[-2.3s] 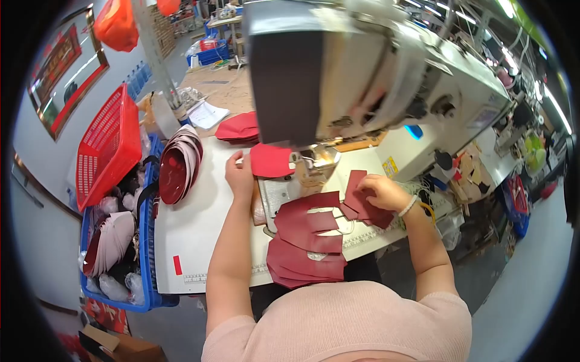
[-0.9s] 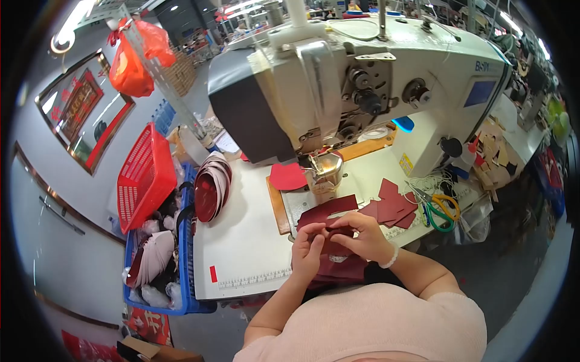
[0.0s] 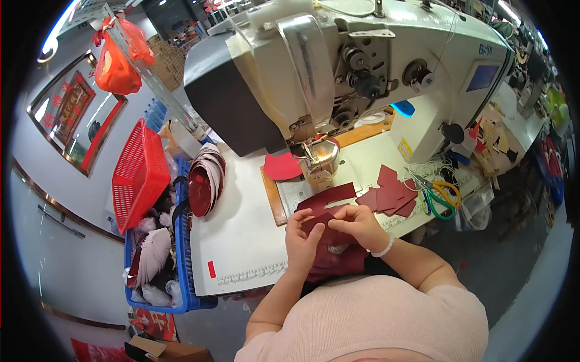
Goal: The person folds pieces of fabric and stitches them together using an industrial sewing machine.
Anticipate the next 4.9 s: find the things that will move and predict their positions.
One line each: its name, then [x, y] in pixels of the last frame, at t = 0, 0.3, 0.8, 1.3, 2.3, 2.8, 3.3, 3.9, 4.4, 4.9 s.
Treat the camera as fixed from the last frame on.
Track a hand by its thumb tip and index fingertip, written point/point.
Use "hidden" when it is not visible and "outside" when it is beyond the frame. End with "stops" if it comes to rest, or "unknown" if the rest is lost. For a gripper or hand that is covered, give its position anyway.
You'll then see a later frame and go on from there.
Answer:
small maroon heel piece: [319, 222] [306, 186] [303, 170] [302, 167] [358, 229] [399, 203] [387, 198] [372, 204] [369, 215] [366, 216]
U-shaped maroon fabric piece: [319, 200] [319, 200] [319, 200] [319, 200] [319, 200] [341, 220] [313, 232] [311, 241] [313, 244] [314, 246]
left hand: [321, 222]/[317, 220] [309, 178]/[309, 177] [303, 158]/[305, 156] [293, 151]/[299, 151] [351, 229]/[351, 223] [330, 210]/[338, 202] [316, 217]/[312, 206] [324, 233]/[322, 225] [322, 225]/[320, 215] [320, 226]/[319, 218]
right hand: [331, 225]/[330, 223] [342, 219]/[340, 207] [362, 226]/[365, 222] [362, 228]/[365, 223] [382, 216]/[381, 193] [401, 203]/[401, 198] [394, 196]/[390, 193] [383, 204]/[378, 201] [376, 212]/[372, 208] [373, 213]/[369, 210]

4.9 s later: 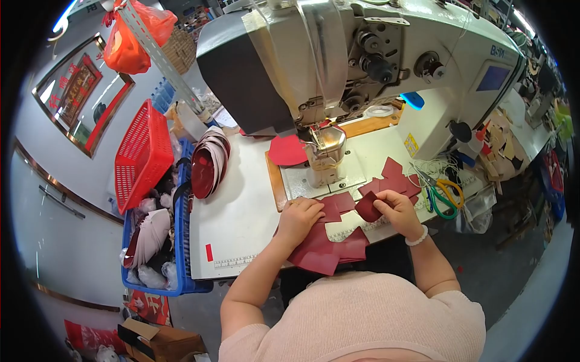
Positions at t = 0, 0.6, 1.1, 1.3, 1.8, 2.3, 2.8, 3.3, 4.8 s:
small maroon heel piece: [369, 207] [334, 217] [340, 158] [338, 146] [335, 143] [328, 146] [328, 140] [323, 131] [333, 137]
U-shaped maroon fabric piece: [314, 233] [301, 240] [279, 168] [305, 170] [297, 174] [296, 164] [291, 174] [288, 209] [309, 159]
left hand: [322, 214]/[321, 206] [248, 231]/[250, 231] [277, 159]/[278, 158] [311, 155]/[313, 156] [306, 145]/[309, 139] [309, 165]/[309, 150] [312, 164]/[317, 158] [308, 179]/[310, 169] [310, 147]/[316, 143]
right hand: [375, 205]/[372, 201] [343, 231]/[342, 229] [337, 152]/[342, 148] [330, 140]/[335, 140] [329, 139]/[331, 139] [336, 166]/[335, 154] [341, 164]/[334, 156] [346, 152]/[334, 145] [329, 138]/[325, 124]

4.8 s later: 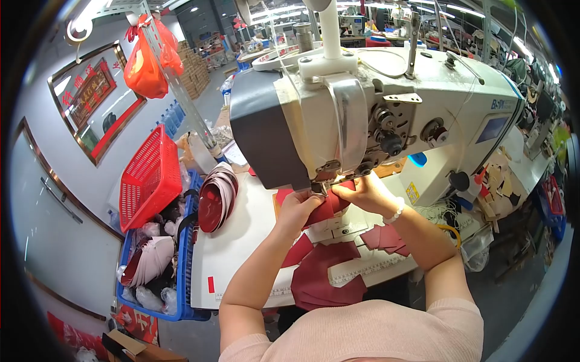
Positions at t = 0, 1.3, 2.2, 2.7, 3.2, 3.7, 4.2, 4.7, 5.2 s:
small maroon heel piece: [343, 193] [337, 192] [313, 190] [330, 187] [350, 184] stops
U-shaped maroon fabric piece: [319, 211] [317, 200] [285, 192] [292, 199] stops
U-shaped maroon fabric piece: [297, 251] [297, 251] [297, 251] [282, 239] [311, 267] stops
small maroon heel piece: hidden hidden hidden [389, 217] [394, 215] [347, 251] [334, 244] [334, 252] [328, 256]
left hand: [319, 198]/[324, 193] [319, 210]/[324, 203] [268, 185]/[259, 180] [290, 231]/[285, 228] [344, 307]/[344, 283] [352, 256]/[348, 250] [328, 246]/[328, 240] [330, 262]/[326, 251] [322, 250]/[321, 249]
right hand: [337, 190]/[334, 177] [349, 204]/[340, 198] [333, 179]/[331, 172] [387, 225]/[387, 219] [397, 231]/[398, 226] [356, 258]/[351, 244] [388, 227]/[389, 221] [341, 254]/[340, 246] [340, 258]/[339, 251]

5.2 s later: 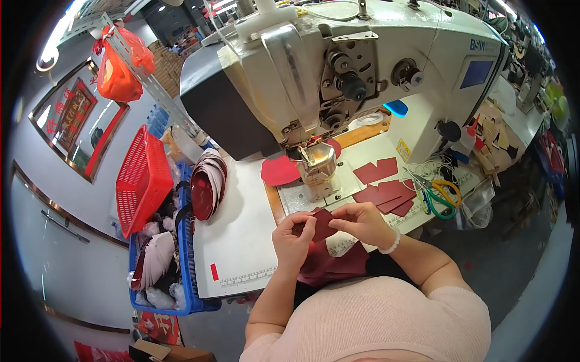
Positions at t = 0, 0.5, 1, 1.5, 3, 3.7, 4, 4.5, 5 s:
U-shaped maroon fabric piece: [301, 237] [301, 237] [301, 237] [301, 237] [259, 206] [303, 182] [297, 179] [285, 173] [289, 180]
small maroon heel piece: [320, 224] [303, 190] [301, 174] [299, 172] [343, 216] [333, 163] [330, 161] [324, 164] [322, 165]
left hand: [313, 219]/[312, 218] [307, 183]/[308, 181] [301, 161]/[304, 160] [298, 159]/[303, 161] [247, 183]/[237, 180] [303, 170]/[304, 169] [303, 164]/[302, 159] [298, 173]/[294, 160] [306, 184]/[309, 179]
right hand: [332, 225]/[331, 218] [336, 215]/[334, 201] [363, 221]/[364, 214] [362, 222]/[364, 217] [353, 217]/[353, 208] [321, 158]/[325, 160] [319, 155]/[326, 158] [325, 174]/[330, 153] [333, 180]/[327, 178]

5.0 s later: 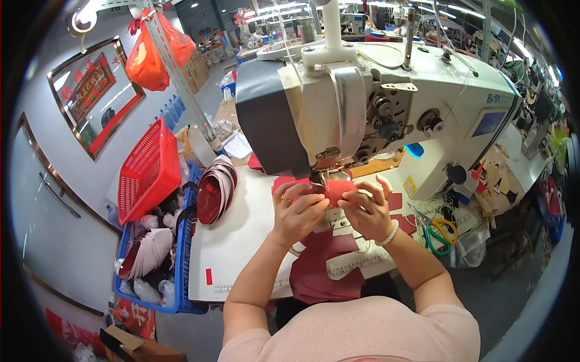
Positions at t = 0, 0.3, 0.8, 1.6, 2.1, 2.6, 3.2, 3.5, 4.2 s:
U-shaped maroon fabric piece: [310, 201] [308, 215] [297, 214] [318, 206] [319, 198] [318, 198] [316, 194] [317, 188] [289, 188]
small maroon heel piece: [339, 191] [334, 178] [335, 177] [339, 192] [341, 185] [341, 185] [339, 184] [338, 181] [332, 174]
left hand: [321, 207]/[325, 202] [316, 194]/[317, 189] [308, 231]/[311, 229] [313, 198]/[313, 195] [317, 184]/[321, 180] [317, 185]/[322, 181] [317, 207]/[323, 201] [317, 202]/[324, 196] [285, 188]/[271, 171]
right hand: [346, 206]/[341, 203] [345, 192]/[338, 186] [363, 197]/[356, 190] [343, 187]/[342, 183] [336, 178]/[336, 168] [335, 178]/[335, 167] [348, 205]/[341, 200] [346, 199]/[339, 192] [346, 172]/[340, 166]

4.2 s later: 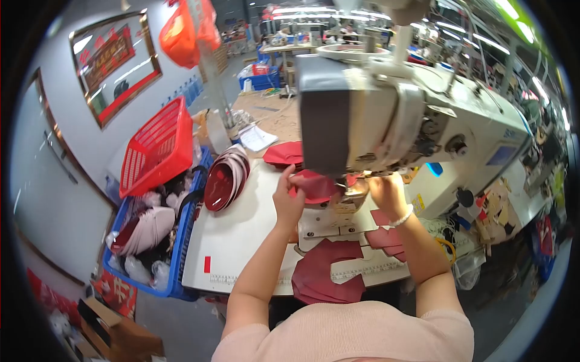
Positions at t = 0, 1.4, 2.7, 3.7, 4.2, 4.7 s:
small maroon heel piece: [351, 180] [368, 186] stops
small maroon heel piece: [380, 217] [370, 229] [332, 226] [333, 197] [330, 188] [348, 251]
left hand: [304, 186]/[292, 167] [350, 236]/[352, 227] [337, 219]/[336, 216] [333, 185]/[335, 186] [322, 180]/[329, 179] [327, 247]/[332, 248]
right hand: [365, 180]/[361, 173] [386, 234]/[385, 230] [349, 237]/[346, 231] [366, 260]/[369, 256] [367, 256]/[370, 250] [363, 253]/[352, 246]

